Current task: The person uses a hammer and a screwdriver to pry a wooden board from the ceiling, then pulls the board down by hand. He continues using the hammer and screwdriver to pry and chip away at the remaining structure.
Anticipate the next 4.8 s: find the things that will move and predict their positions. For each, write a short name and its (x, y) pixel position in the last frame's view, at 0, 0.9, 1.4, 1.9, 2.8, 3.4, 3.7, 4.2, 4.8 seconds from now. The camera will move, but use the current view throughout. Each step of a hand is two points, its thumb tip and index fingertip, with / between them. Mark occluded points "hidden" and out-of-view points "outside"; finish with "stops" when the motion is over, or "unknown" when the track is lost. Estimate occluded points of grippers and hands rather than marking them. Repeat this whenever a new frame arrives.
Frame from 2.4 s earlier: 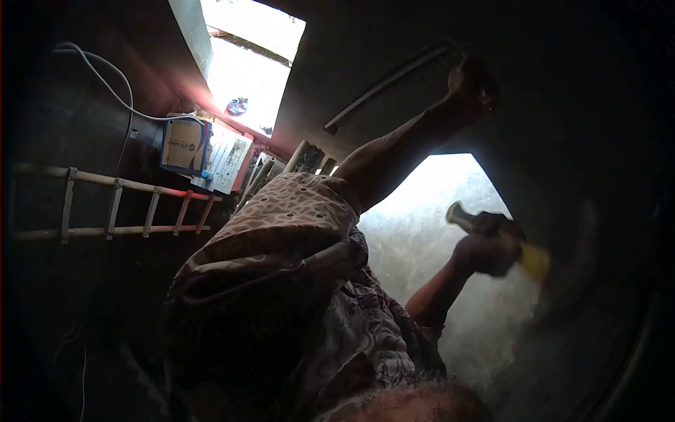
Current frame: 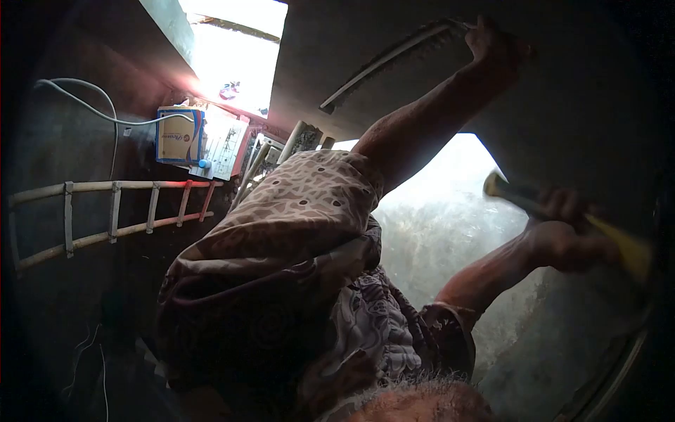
claw hammer with yellow and black handle: (601, 229) (456, 203) (465, 220) (494, 316) (485, 246) (493, 296) (538, 298) (537, 325) (516, 225)
screwdriver with red-orange handle: (496, 40) (392, 101) (452, 66) (473, 84) (475, 86) (487, 70) (493, 65) (496, 68) (497, 70)
left hand: (487, 17)/(498, 20) (406, 100)/(398, 105) (471, 50)/(471, 51) (493, 69)/(493, 74) (493, 66)/(487, 80) (509, 87)/(505, 85) (501, 52)/(499, 56) (506, 47)/(502, 56) (517, 67)/(516, 71)
right hand: (596, 212)/(576, 191) (452, 206)/(437, 209) (443, 219)/(447, 217) (490, 304)/(491, 280) (471, 222)/(460, 228) (488, 226)/(480, 224) (516, 233)/(514, 228) (532, 259)/(523, 246) (504, 214)/(506, 219)

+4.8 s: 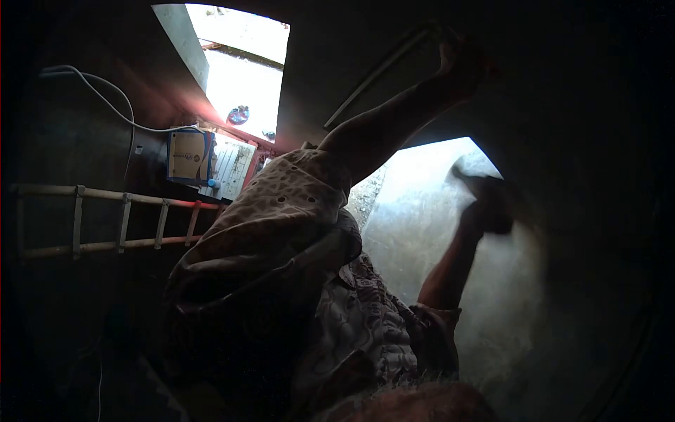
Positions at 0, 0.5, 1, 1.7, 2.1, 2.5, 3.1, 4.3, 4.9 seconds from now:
claw hammer with yellow and black handle: (517, 211) (495, 153) (493, 161) (486, 245) (474, 230) (472, 226) (475, 238) (495, 178) (520, 249)
screwdriver with red-orange handle: (475, 60) (476, 62) (477, 61) (432, 68) (425, 103) (446, 81) (462, 77) (478, 73) (454, 86)
left hand: (492, 53)/(491, 58) (480, 35)/(482, 36) (490, 53)/(486, 61) (446, 66)/(450, 75) (435, 96)/(432, 108) (464, 67)/(462, 78) (473, 60)/(471, 71) (483, 60)/(493, 67) (463, 70)/(465, 83)
right hand: (502, 201)/(506, 207) (506, 169)/(507, 172) (475, 157)/(471, 171) (490, 244)/(467, 235) (472, 226)/(450, 229) (453, 217)/(454, 225) (466, 197)/(460, 198) (469, 175)/(472, 178) (511, 240)/(499, 220)

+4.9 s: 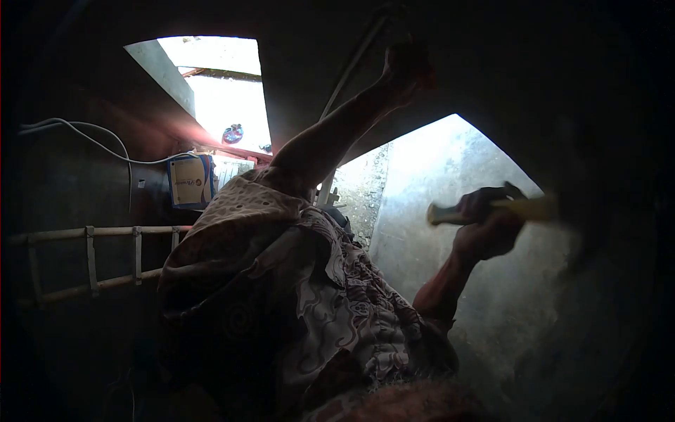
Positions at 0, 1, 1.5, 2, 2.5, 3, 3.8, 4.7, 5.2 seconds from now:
claw hammer with yellow and black handle: (517, 210) (601, 190) (556, 140) (507, 112) (506, 163) (524, 192) (548, 248) (622, 259) (629, 240)
screwdriver with red-orange handle: (419, 60) (446, 16) (445, 17) (447, 25) (419, 74) (429, 38) (437, 20) (439, 9) (432, 5)
left hand: (425, 42)/(430, 55) (458, 4)/(464, 11) outside/(460, 7) (439, 12)/(455, 16) (426, 53)/(428, 78) (425, 10)/(431, 31) outside/(433, 2) (454, 3)/outside outside
right hand: (504, 201)/(489, 184) (581, 149)/(581, 154) (521, 104)/(529, 113) (501, 116)/(493, 139) (491, 161)/(475, 166) (489, 177)/(490, 180) (528, 173)/(538, 184) (562, 160)/(567, 168) (612, 177)/(624, 197)

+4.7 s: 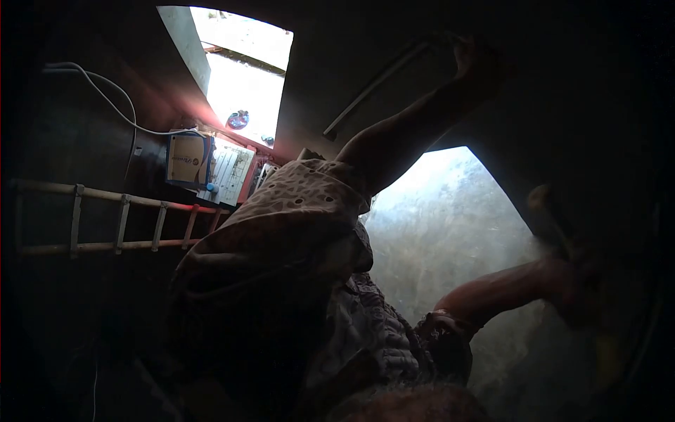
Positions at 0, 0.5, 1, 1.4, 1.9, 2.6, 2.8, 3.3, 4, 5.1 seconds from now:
claw hammer with yellow and black handle: (596, 306) (604, 291) (584, 278) (464, 199) (423, 210) (421, 193) (426, 218) (431, 224) (448, 142) (441, 163)
screwdriver with red-orange handle: (480, 53) (477, 50) (482, 52) (382, 149) (396, 108) (411, 74) (416, 75) (425, 78) (446, 78) (429, 55)
left hand: (496, 51)/(490, 38) (478, 28)/(485, 35) (477, 29)/(479, 31) (394, 142)/(396, 131) (415, 100)/(409, 102) (429, 56)/(426, 67) (436, 63)/(433, 70) (443, 62)/(440, 70) (466, 67)/(461, 69) (441, 51)/(450, 53)
right hand: (558, 214)/(561, 222) (599, 237)/(606, 255) (580, 222)/(579, 229) (454, 199)/(446, 207) (415, 210)/(424, 207) (422, 195)/(435, 188) (427, 211)/(447, 206) (427, 217)/(450, 214) (435, 170)/(447, 170) (431, 176)/(447, 169)

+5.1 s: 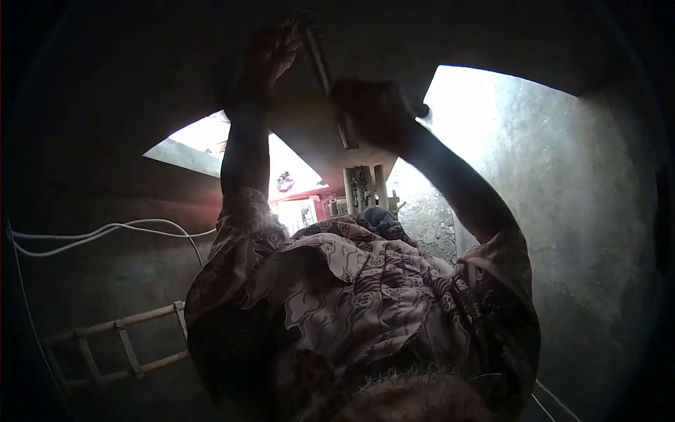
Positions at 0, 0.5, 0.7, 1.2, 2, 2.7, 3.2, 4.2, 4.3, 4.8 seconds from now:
claw hammer with yellow and black handle: (327, 110) (363, 142) (356, 146) (357, 143) (329, 151) (360, 127) (405, 134) (406, 143) (405, 135) (437, 72)
screwdriver with red-orange handle: (276, 44) (278, 72) (280, 66) (283, 65) (282, 58) (286, 58) (307, 67) (330, 82) (324, 68) (308, 31)
left hand: (278, 33)/(286, 25) (282, 58)/(288, 64) (287, 46)/(290, 59) (290, 41)/(289, 54) (282, 41)/(290, 36) (295, 36)/(296, 46) (303, 51)/(310, 60) (330, 70)/(333, 70) (320, 52)/(330, 55) (299, 13)/(307, 17)
right hand: (328, 127)/(341, 108) (359, 148)/(374, 138) (351, 151)/(366, 140) (352, 147)/(366, 133) (337, 143)/(338, 136) (359, 133)/(370, 130) (394, 148)/(398, 150) (396, 150)/(398, 154) (395, 142)/(398, 144) (404, 88)/(417, 88)

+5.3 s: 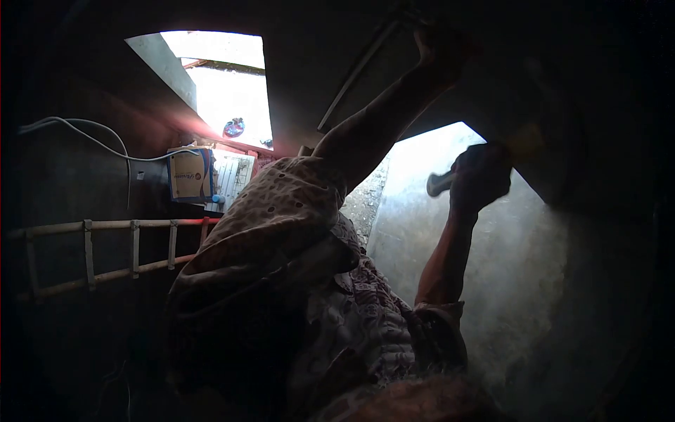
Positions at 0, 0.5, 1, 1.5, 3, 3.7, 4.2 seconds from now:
claw hammer with yellow and black handle: (510, 151) (514, 111) (559, 117) (514, 89) (522, 242) (506, 149) (515, 201)
screwdriver with red-orange handle: (447, 36) (457, 22) hidden hidden (418, 46) (447, 36) (439, 85)
left hand: (430, 13)/(442, 18) (449, 4)/(470, 18) (447, 1)/(469, 12) outside/(462, 6) (430, 25)/(433, 45) (454, 22)/(461, 33) (451, 73)/(454, 91)
right hand: (473, 146)/(476, 149) (501, 99)/(495, 121) (569, 98)/(544, 100) (502, 79)/(493, 95) (504, 206)/(489, 208) (482, 150)/(480, 159) (522, 195)/(495, 196)

